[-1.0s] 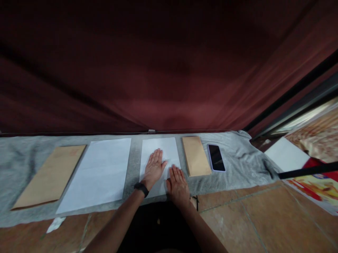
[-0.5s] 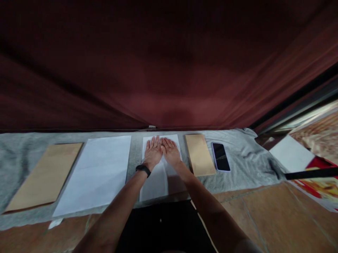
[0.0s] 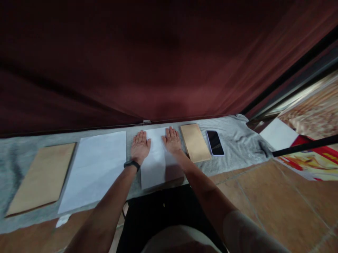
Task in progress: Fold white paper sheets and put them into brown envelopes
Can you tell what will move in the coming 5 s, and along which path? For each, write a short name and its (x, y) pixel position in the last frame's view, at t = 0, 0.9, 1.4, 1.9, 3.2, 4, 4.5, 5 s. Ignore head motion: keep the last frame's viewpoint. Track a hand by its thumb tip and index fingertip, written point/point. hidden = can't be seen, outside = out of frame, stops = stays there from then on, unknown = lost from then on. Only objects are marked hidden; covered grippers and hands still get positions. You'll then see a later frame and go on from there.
small white paper sheet: (160, 155) (160, 158) (160, 158) (156, 164) (157, 155) stops
left hand: (149, 141)/(144, 133) (152, 185)/(147, 171) (156, 188)/(159, 176) unknown
right hand: (163, 138)/(168, 129) (177, 178)/(178, 165) (173, 185)/(170, 174) (183, 184)/(174, 182) (175, 154)/(176, 156) (173, 147)/(177, 147) (173, 146)/(176, 145) (163, 153)/(164, 143)

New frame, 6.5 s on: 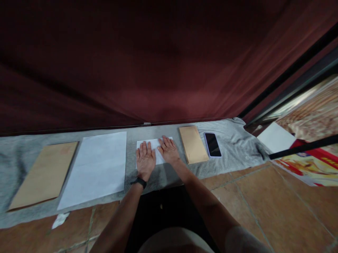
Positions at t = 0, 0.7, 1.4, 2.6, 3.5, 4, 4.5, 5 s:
small white paper sheet: (156, 151) (155, 152) (156, 152) (156, 152) (160, 156) (159, 162) stops
left hand: (153, 152)/(149, 144) (157, 160)/(154, 150) (149, 163)/(144, 154) (142, 157)/(139, 153) (148, 169)/(146, 162) unknown
right hand: (159, 148)/(160, 140) (163, 147)/(166, 138) (155, 158)/(157, 148) (166, 156)/(168, 146) (171, 161)/(167, 157) (178, 170)/(180, 166) (161, 163)/(161, 154) (163, 164)/(161, 154)

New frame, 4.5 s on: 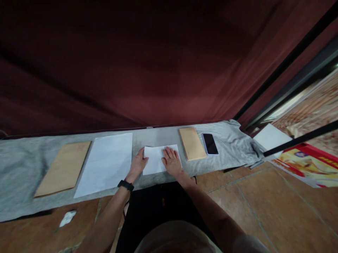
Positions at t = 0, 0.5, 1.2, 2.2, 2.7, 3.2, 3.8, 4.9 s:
left hand: (147, 157)/(145, 149) (165, 159)/(165, 151) (157, 159)/(151, 150) (157, 161)/(152, 152) (158, 164)/(156, 154) (159, 160)/(155, 152) (159, 160)/(154, 151) (152, 175)/(150, 165)
right hand: (163, 159)/(163, 151) (165, 161)/(163, 152) (168, 155)/(171, 147) (168, 158)/(171, 149) (162, 157)/(162, 149) (168, 155)/(172, 146) (168, 155)/(172, 146) (172, 171)/(172, 160)

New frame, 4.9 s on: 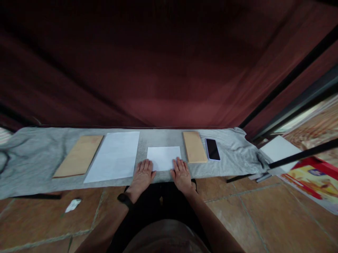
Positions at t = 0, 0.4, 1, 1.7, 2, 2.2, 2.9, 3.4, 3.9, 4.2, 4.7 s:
left hand: (153, 172)/(152, 163) (151, 171)/(159, 166) (155, 170)/(161, 163) (151, 151)/(149, 143) (152, 171)/(158, 168) (153, 178)/(160, 172) (167, 156)/(168, 149) (150, 178)/(158, 170) (153, 171)/(153, 173) (154, 162)/(154, 165) (155, 158)/(155, 161)
right hand: (172, 171)/(174, 160) (172, 171)/(174, 160) (178, 162)/(172, 158) (172, 154)/(168, 152) (176, 168)/(168, 160) (178, 177)/(169, 167) (171, 181)/(169, 168) (175, 178)/(169, 170) (176, 169)/(174, 170) (176, 163)/(175, 163) (176, 161)/(178, 155)

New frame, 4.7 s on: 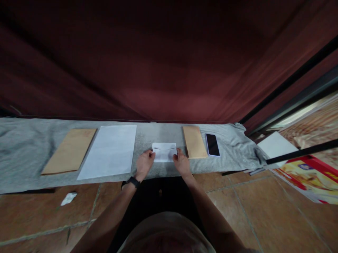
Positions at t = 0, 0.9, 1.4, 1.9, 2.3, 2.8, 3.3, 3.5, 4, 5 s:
small white paper sheet: (164, 153) (164, 151) (164, 151) (163, 151) (163, 151) (164, 149) (165, 149) (164, 149) (164, 150) (167, 146)
left hand: (154, 154)/(153, 157) (154, 151)/(152, 154) (154, 148)/(151, 150) (154, 147)/(151, 148) (154, 147)/(150, 148) (165, 155)/(164, 147) (162, 157)/(164, 147) (163, 156)/(164, 146) (163, 156)/(159, 147) (157, 145)/(159, 142)
right hand: (176, 156)/(177, 150) (175, 152)/(177, 148) (174, 149)/(177, 146) (171, 150)/(173, 144) (167, 154)/(169, 146) (167, 155)/(169, 146) (163, 152)/(163, 145) (164, 152)/(165, 145) (169, 150)/(172, 142) (167, 153)/(166, 146)

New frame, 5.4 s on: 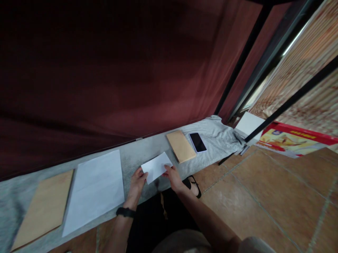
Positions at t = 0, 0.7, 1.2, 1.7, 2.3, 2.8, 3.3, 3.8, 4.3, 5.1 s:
left hand: (147, 172)/(146, 168) (147, 173)/(143, 165) (160, 173)/(155, 164) (155, 175)/(151, 166) (151, 181)/(147, 171) (158, 183)/(151, 173) (158, 174)/(154, 165) (154, 178)/(149, 169) (154, 179)/(149, 170) (157, 178)/(151, 169)
right hand: (166, 163)/(162, 165) (158, 172)/(158, 163) (160, 171)/(160, 162) (158, 170)/(158, 161) (161, 172)/(161, 162) (161, 173)/(160, 162) (162, 172)/(161, 162) (168, 175)/(169, 164) (155, 174)/(153, 165) (160, 173)/(158, 164)

